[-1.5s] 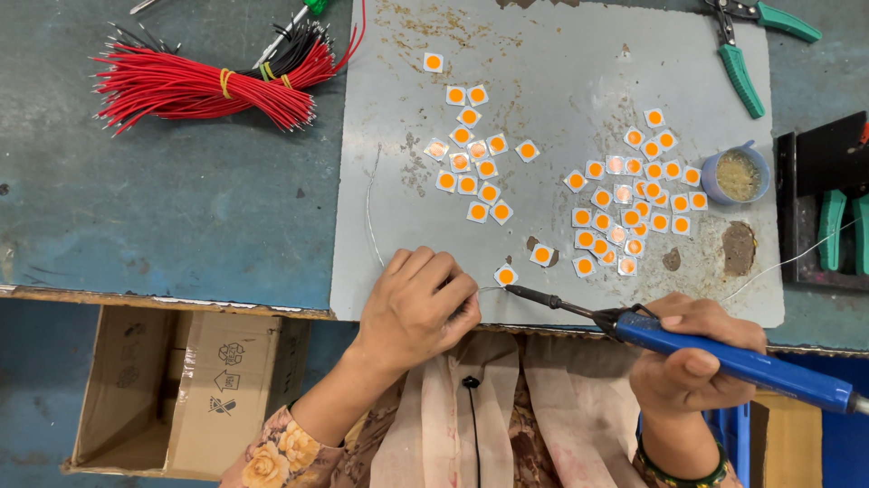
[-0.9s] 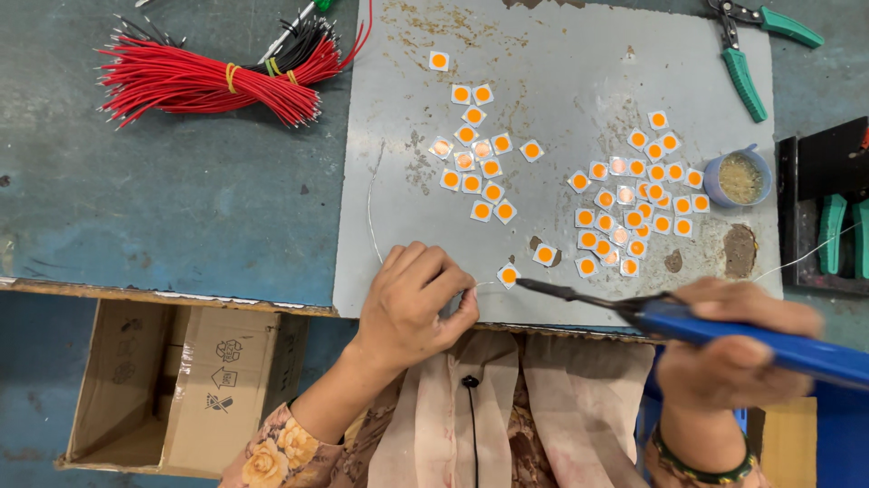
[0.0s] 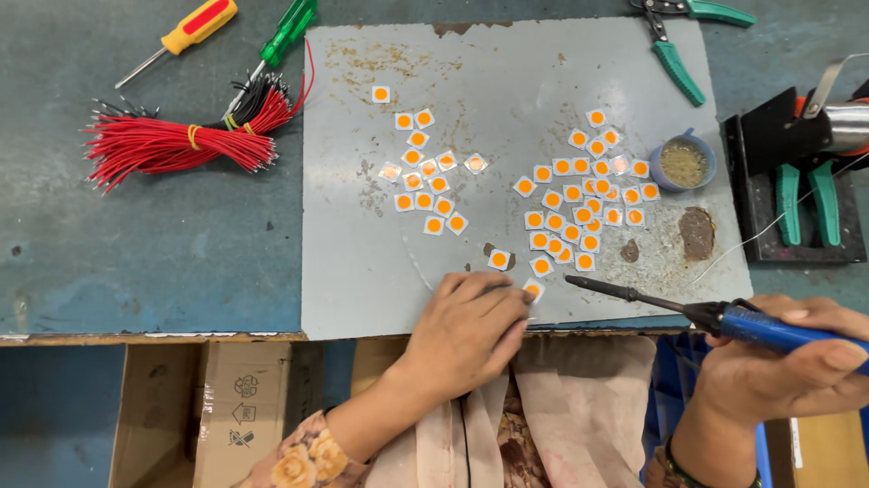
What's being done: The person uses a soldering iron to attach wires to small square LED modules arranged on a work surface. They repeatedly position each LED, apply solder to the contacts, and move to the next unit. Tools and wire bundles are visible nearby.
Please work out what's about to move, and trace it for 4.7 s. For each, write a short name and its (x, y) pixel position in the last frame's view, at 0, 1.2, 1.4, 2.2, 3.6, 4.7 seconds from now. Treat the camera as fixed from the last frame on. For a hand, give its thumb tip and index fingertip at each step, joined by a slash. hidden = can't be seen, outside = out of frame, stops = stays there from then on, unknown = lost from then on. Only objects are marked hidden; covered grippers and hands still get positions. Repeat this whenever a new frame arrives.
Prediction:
blue soldering iron: (740, 323) (716, 326) (672, 318) (626, 295) (614, 288) (635, 335)
thin silver solder wire piece: (420, 272) (382, 272) (364, 246) hidden (356, 249) (354, 255)
left hand: (521, 326)/(522, 311) (451, 324)/(446, 317) (440, 286)/(438, 280) unknown
right hand: (845, 351)/(797, 326) (818, 346)/(780, 322) (717, 333)/(697, 298) (637, 306)/(635, 276) (616, 288)/(621, 268) (656, 349)/(661, 312)

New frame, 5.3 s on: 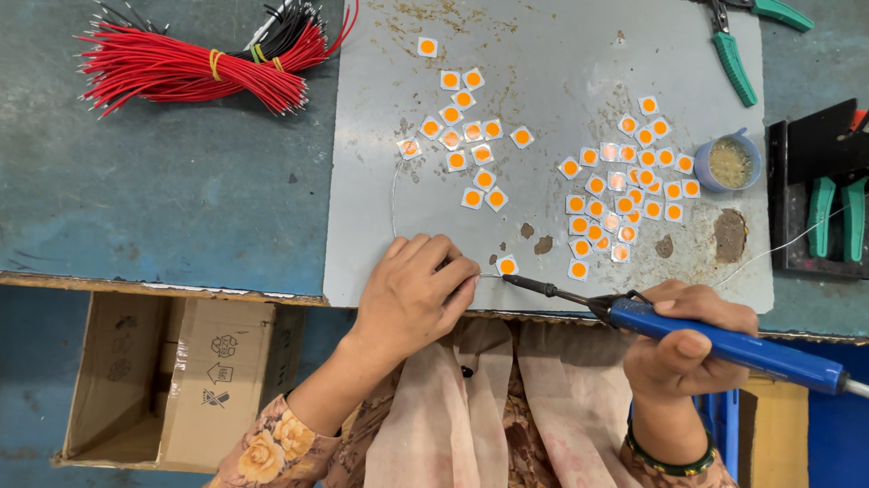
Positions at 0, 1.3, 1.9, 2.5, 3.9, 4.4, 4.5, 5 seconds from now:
blue soldering iron: (672, 329) (693, 299) (683, 294) (703, 309) (670, 337) (738, 326) (746, 327) (791, 341)
thin silver solder wire piece: (394, 222) (392, 218) (394, 218) (389, 221) (383, 226) (382, 226) (397, 224) (480, 225)
square orange LED module: (506, 266) (506, 266) (506, 266) (506, 266) (506, 266) (506, 266) (506, 266) (565, 279)
left hand: (471, 278)/(470, 275) (481, 261)/(477, 256) (485, 258)/(482, 253) (474, 267)/(474, 263) (475, 280)/(471, 275) (476, 278)/(471, 273) (483, 283)/(478, 278) (569, 279)/(568, 269)
right hand: (693, 340)/(687, 306) (711, 312)/(704, 276) (698, 306)/(691, 272) (728, 320)/(723, 289) (673, 348)/(674, 308) (858, 356)/(794, 334) (857, 357)/(801, 329) outside/(836, 354)

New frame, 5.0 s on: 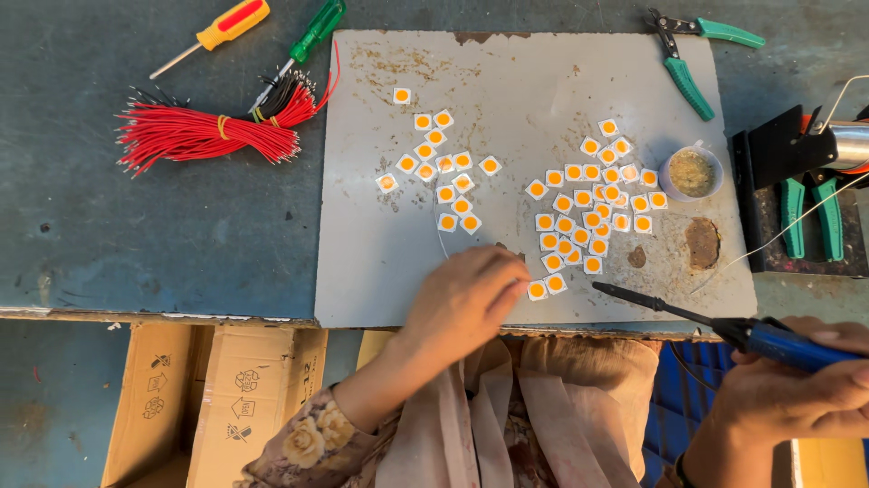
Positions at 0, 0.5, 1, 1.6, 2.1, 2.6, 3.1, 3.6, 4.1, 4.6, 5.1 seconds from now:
blue soldering iron: (754, 336) (726, 320) (749, 324) (717, 266) (641, 200) (663, 267) (644, 268) (641, 268) (641, 272) (629, 264) (665, 280)
thin silver solder wire piece: (441, 241) (333, 158) (302, 52) (388, 190) (349, 207) (347, 219) (331, 233) (338, 226) (340, 226) (339, 226) (334, 229)
square orange LED module: (402, 96) (402, 96) (398, 97) (446, 112) stops
square orange LED module: (470, 222) (470, 222) (470, 222) (470, 222) (464, 210) (480, 257) stops
left hand: (525, 286)/(524, 277) (243, 101)/(248, 93) (402, 74)/(396, 68) (427, 185)/(425, 179) (450, 220)/(451, 207) (451, 261)/(451, 250) (459, 260)/(449, 259) (463, 252)/(457, 243) (465, 253)/(457, 245) (465, 253)/(456, 246) (454, 264)/(448, 258)
right hand: (868, 374)/(803, 347) (834, 341)/(772, 329) (847, 354)/(808, 328) (786, 273)/(742, 260) (699, 195)/(678, 187) (716, 271)/(687, 257) (691, 273)/(668, 260) (688, 273)/(670, 256) (692, 277)/(672, 259) (663, 268)/(662, 245) (753, 295)/(719, 275)

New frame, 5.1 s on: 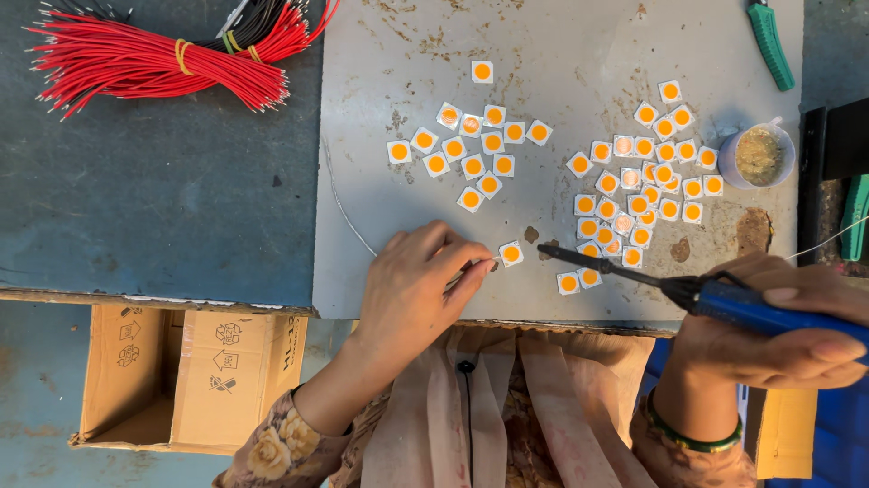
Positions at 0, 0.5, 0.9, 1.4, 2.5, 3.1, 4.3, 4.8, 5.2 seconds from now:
blue soldering iron: (720, 301) (692, 330) (683, 327) (661, 337) (764, 321) (750, 304) (672, 304) (691, 316) (692, 327)
thin silver solder wire piece: (346, 220) (350, 224) (351, 224) (351, 227) (432, 240) (373, 221) (336, 233) (331, 234) (335, 243)
square orange LED module: (511, 253) (511, 253) (511, 253) (511, 253) (554, 266) stops
left hand: (486, 267)/(480, 260) (489, 273)/(482, 269) (488, 274)/(481, 270) (483, 274)/(477, 270) (552, 283)/(545, 262) (484, 255)/(472, 243) (468, 275)/(462, 267) (465, 275)/(457, 267) (467, 282)/(464, 274)
right hand: (832, 341)/(780, 302) (761, 352)/(739, 316) (735, 354)/(725, 312) (666, 359)/(684, 305) outside/(823, 326) outside/(808, 317) (711, 325)/(700, 280) (807, 348)/(761, 309) (742, 362)/(725, 310)

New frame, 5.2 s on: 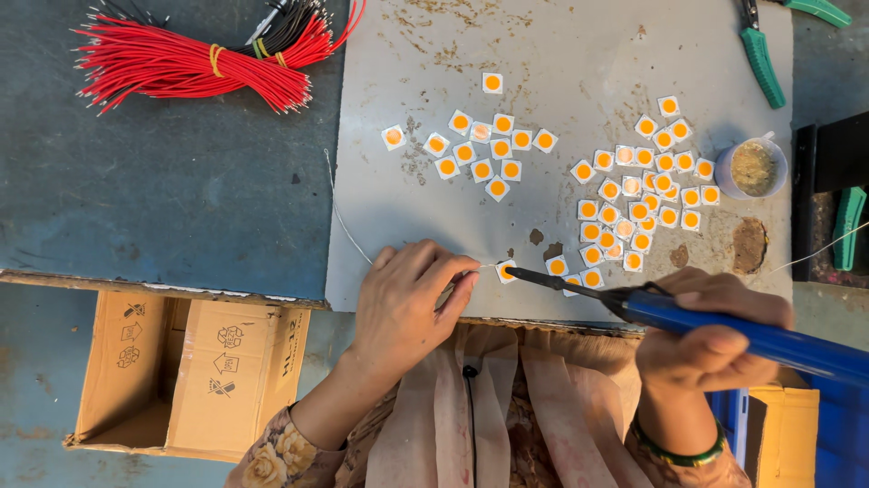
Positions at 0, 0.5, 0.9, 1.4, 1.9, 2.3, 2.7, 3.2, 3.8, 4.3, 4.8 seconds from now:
blue soldering iron: (686, 319) (668, 317) (645, 349) (708, 337) (698, 349) (696, 346) (690, 348) (730, 335) (774, 336) (772, 330) (765, 325)
thin silver solder wire piece: (348, 235) (347, 236) (344, 237) (362, 251) (376, 251) (377, 250) (374, 248) (376, 249) (451, 227) (380, 173) (298, 112)
square orange LED module: (506, 271) (506, 271) (506, 271) (506, 271) (508, 274) (508, 273) (508, 274) (510, 278) (546, 240) (541, 232) (541, 232)
left hand: (472, 276)/(470, 268) (465, 271)/(459, 265) (465, 270)/(457, 267) (481, 290)/(474, 285) (504, 289)/(485, 296) (502, 288)/(484, 296) (502, 290)/(486, 295) (497, 293)/(488, 284) (549, 297)/(548, 286) (447, 199)/(442, 187) (415, 151)/(400, 142)
right hand: (732, 348)/(717, 304) (684, 335)/(685, 289) (640, 366)/(658, 313) (790, 374)/(765, 331) (734, 373)/(733, 332) (729, 375)/(727, 329) (711, 374)/(710, 324) (815, 372)/(793, 326) outside/(837, 340) outside/(830, 340) outside/(809, 343)

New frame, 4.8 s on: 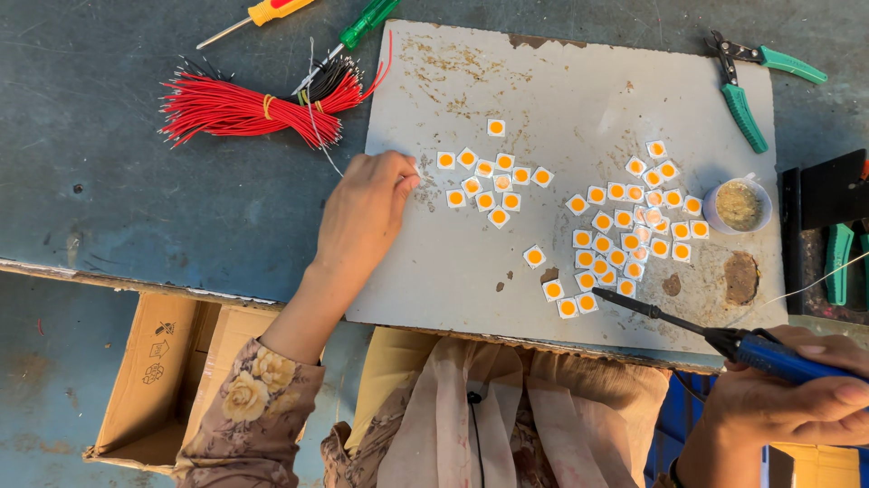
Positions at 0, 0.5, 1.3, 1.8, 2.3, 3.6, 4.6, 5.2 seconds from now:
blue soldering iron: (750, 351) (746, 355) (684, 348) (659, 335) (657, 333) (651, 328) (620, 305) (635, 318)
thin silver solder wire piece: (323, 146) (343, 184) (374, 243) (381, 244) (382, 245) (366, 241) stops
square orange LED module: (414, 172) (489, 283) stops
square orange LED module: (485, 201) (486, 201) (461, 260) stops
square orange LED module: (471, 186) (471, 184) (453, 239) stops
left hand: (419, 181)/(407, 173) (480, 214)/(477, 201) (475, 291)/(468, 285) (482, 290)/(474, 285) (483, 288)/(474, 283) (452, 290)/(448, 281) (448, 287)/(445, 277) (447, 285)/(443, 274)
right hand: (854, 386)/(795, 371) (854, 392)/(792, 370) (751, 377)/(735, 348) (685, 353)/(682, 319) (679, 352)/(682, 316) (680, 348)/(688, 311) (620, 313)/(638, 280) (647, 335)/(659, 296)

